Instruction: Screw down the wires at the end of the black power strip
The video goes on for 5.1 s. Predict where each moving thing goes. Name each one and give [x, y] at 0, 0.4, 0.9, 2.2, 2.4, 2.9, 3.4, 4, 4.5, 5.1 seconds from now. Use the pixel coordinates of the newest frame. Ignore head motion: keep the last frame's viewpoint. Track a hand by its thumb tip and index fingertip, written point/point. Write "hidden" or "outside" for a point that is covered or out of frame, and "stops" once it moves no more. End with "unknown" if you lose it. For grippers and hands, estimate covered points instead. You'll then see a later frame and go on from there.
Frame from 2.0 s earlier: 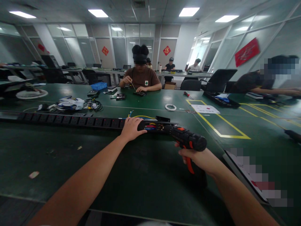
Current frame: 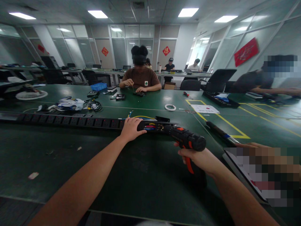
right hand: [178, 153]/[175, 146] [177, 153]/[177, 149] [178, 153]/[178, 150] [178, 153]/[178, 149] [179, 153]/[178, 149] [179, 152]/[178, 149] [179, 153]/[179, 151] [178, 153]/[178, 149] stops

